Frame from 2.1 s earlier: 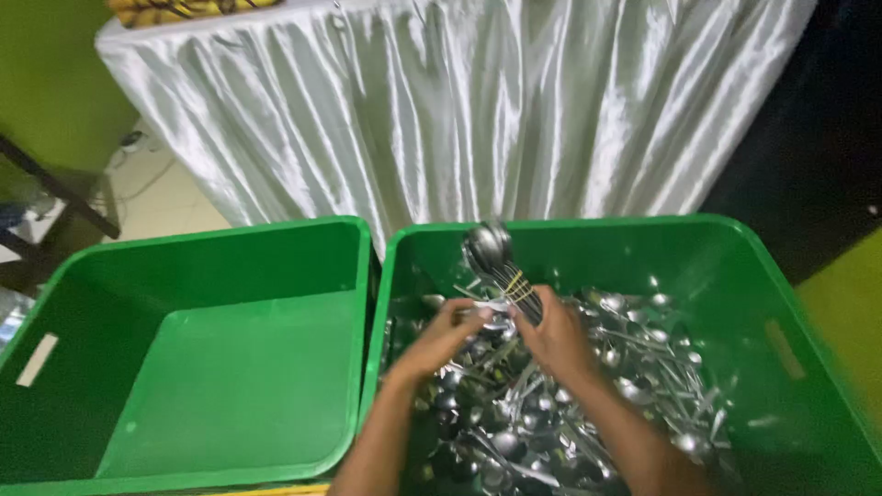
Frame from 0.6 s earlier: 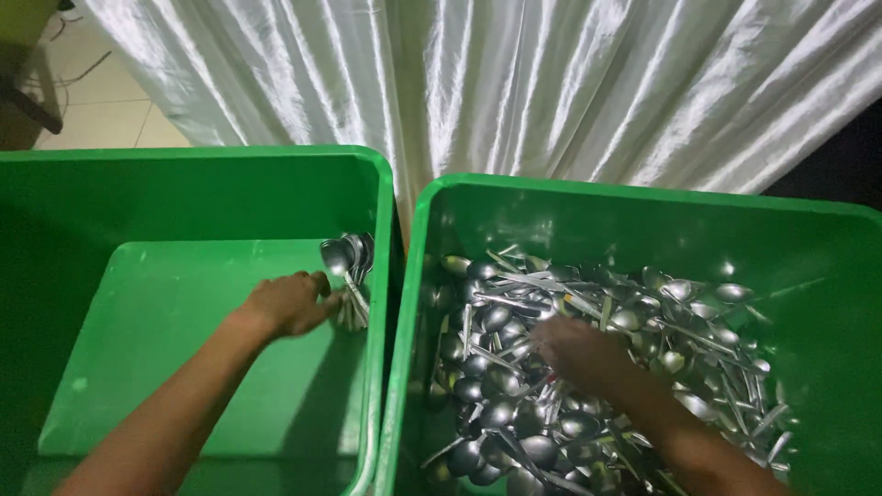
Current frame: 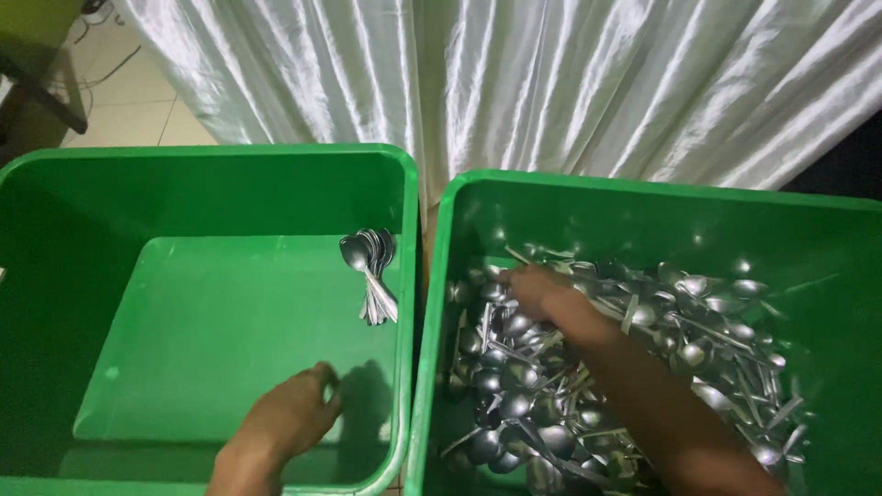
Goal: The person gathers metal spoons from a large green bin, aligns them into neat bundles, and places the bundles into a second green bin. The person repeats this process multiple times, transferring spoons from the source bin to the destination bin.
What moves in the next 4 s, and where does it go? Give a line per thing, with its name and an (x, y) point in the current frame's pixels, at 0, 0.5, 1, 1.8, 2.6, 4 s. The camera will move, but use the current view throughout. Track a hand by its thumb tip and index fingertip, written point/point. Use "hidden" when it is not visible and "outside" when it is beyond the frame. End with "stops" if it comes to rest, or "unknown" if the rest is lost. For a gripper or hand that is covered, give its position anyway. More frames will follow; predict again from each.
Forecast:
loose bunch of metal spoons: hidden hidden hidden (646, 327) (682, 341) (665, 338)
left hand: (334, 400)/(328, 388) (344, 339)/(347, 316) (538, 321)/(507, 317) (605, 305)/(613, 302) (509, 343)/(495, 331) (630, 289)/(622, 283)
right hand: (517, 315)/(491, 281) (595, 336)/(577, 326) (687, 319)/(661, 282) (620, 339)/(621, 300) (696, 298)/(677, 270) (660, 314)/(642, 296)

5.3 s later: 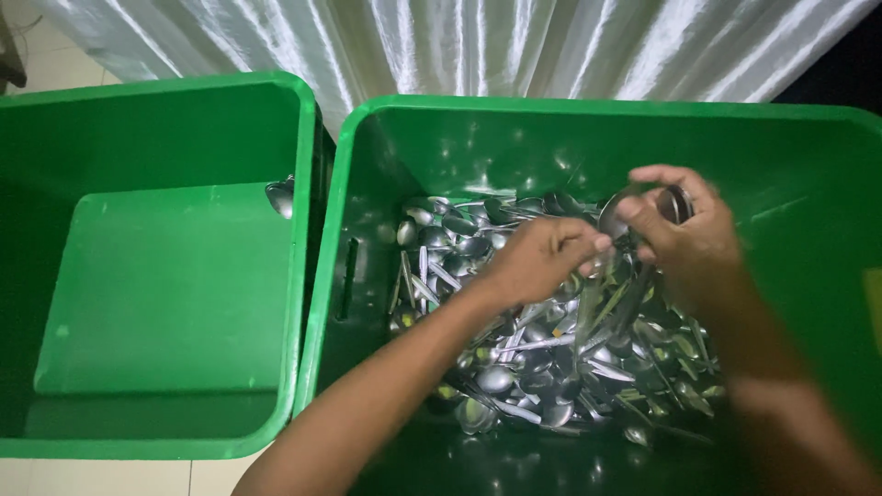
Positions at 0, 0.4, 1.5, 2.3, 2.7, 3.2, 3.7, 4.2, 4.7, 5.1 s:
loose bunch of metal spoons: (637, 265) (638, 241) (630, 252) (650, 262) (633, 268) (684, 237) (662, 246) (665, 236) (736, 243) (655, 260)
left hand: (603, 243)/(590, 268) (553, 247)/(549, 266) (603, 276)/(582, 256) (504, 266)/(498, 259) (565, 202)/(556, 203) (536, 188)/(534, 176) (581, 208)/(571, 198) (641, 280)/(638, 256) (507, 307)/(496, 297) (501, 302)/(528, 290)
right hand: (626, 203)/(638, 186) (666, 192)/(662, 178) (643, 227)/(642, 212) (671, 198)/(674, 194) (651, 189)/(621, 199) (729, 170)/(747, 164) (699, 202)/(712, 172) (689, 200)/(695, 200) (811, 152)/(817, 144) (635, 211)/(641, 201)

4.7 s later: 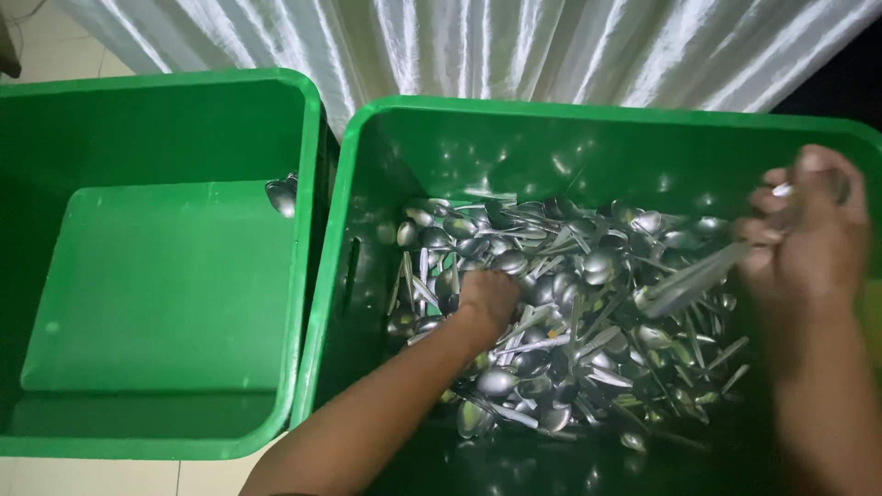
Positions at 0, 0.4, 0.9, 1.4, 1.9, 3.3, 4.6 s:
loose bunch of metal spoons: (737, 251) (657, 266) (624, 285) (652, 285) (648, 273) (668, 264) (633, 282)
left hand: (506, 310)/(496, 300) (500, 305)/(528, 293) (603, 246)/(605, 247) (499, 294)/(501, 285) (526, 179)/(529, 168) (541, 302)/(522, 310) (501, 272)/(502, 255)
right hand: (813, 162)/(820, 155) (638, 217)/(644, 208) (607, 250)/(624, 243) (666, 220)/(663, 190) (663, 200)/(665, 203) (659, 204)/(659, 199) (603, 243)/(604, 221)

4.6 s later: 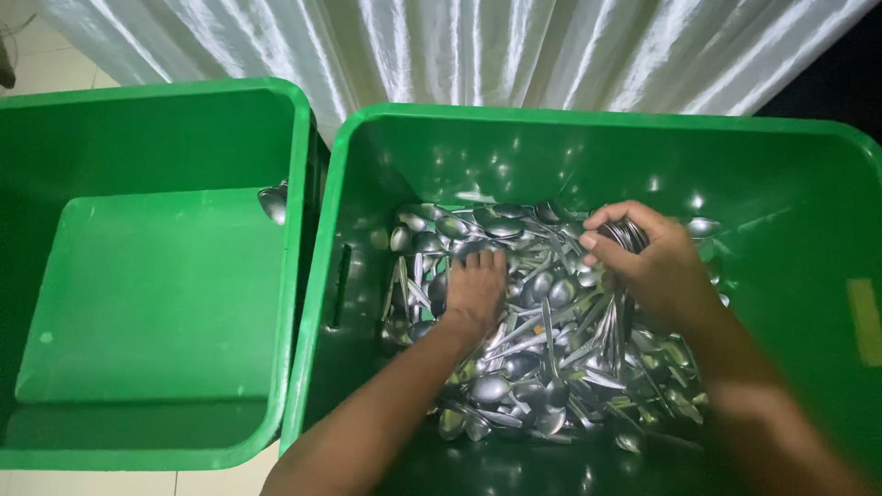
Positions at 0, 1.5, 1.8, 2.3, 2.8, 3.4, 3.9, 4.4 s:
loose bunch of metal spoons: (619, 287) (611, 293) (612, 283) (590, 273) (615, 281) (586, 280) (582, 279) (625, 297)
left hand: (492, 279)/(493, 262) (462, 257)/(467, 241) (528, 237)/(529, 213) (562, 225)/(567, 203) (473, 277)/(464, 255) (521, 261)/(530, 232) (551, 228)/(571, 198) (497, 282)/(481, 281)
right hand: (588, 249)/(589, 227) (613, 229)/(611, 217) (591, 247)/(595, 219) (566, 284)/(571, 257) (596, 270)/(588, 237) (561, 284)/(557, 254) (551, 283)/(566, 261) (621, 254)/(615, 195)

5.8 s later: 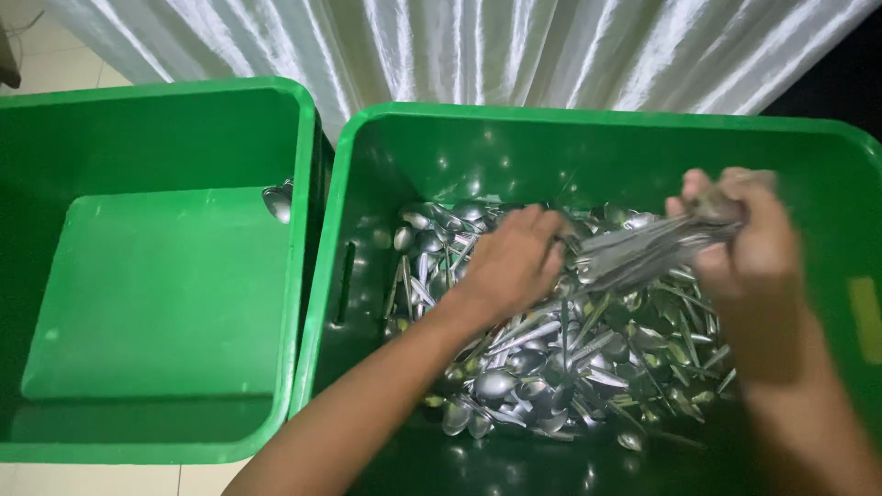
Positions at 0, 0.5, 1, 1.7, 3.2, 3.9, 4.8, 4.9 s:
loose bunch of metal spoons: (661, 241) (662, 259) (559, 287) (605, 296) (591, 287) (559, 315) (574, 292) (570, 298)
left hand: (554, 251)/(560, 231) (564, 290)/(546, 304) (528, 267)/(542, 242) (450, 305)/(440, 290) (465, 250)/(472, 248) (540, 262)/(534, 250) (557, 333)/(526, 341) (559, 336)/(530, 345)
right hand: (691, 210)/(703, 193) (679, 185)/(686, 168) (536, 322)/(540, 281) (584, 244)/(592, 222) (575, 241)/(578, 216) (531, 267)/(535, 242) (561, 235)/(571, 223) (555, 241)/(565, 227)

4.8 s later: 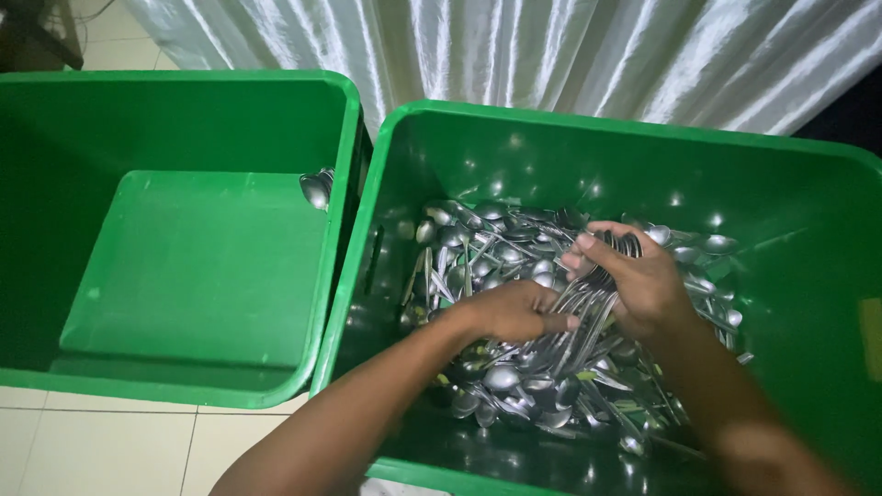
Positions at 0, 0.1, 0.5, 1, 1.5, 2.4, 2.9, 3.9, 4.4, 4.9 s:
loose bunch of metal spoons: (593, 292) (588, 297) (585, 291) (596, 280) (602, 279) (605, 284) (605, 284) (598, 279) (602, 279) (644, 262)
left hand: (573, 329)/(542, 336) (575, 332)/(546, 340) (573, 333)/(556, 336) (576, 323)/(558, 321) (587, 321)/(558, 318) (578, 300)/(585, 314) (581, 310)/(568, 323) (574, 324)/(563, 321) (569, 323)/(568, 329) (503, 312)/(489, 318)
right hand: (584, 237)/(594, 227) (578, 242)/(588, 231) (569, 255)/(583, 223) (585, 240)/(600, 210) (613, 226)/(620, 213) (622, 223)/(619, 203) (619, 235)/(621, 210) (608, 237)/(609, 210) (592, 253)/(598, 218) (677, 204)/(686, 190)

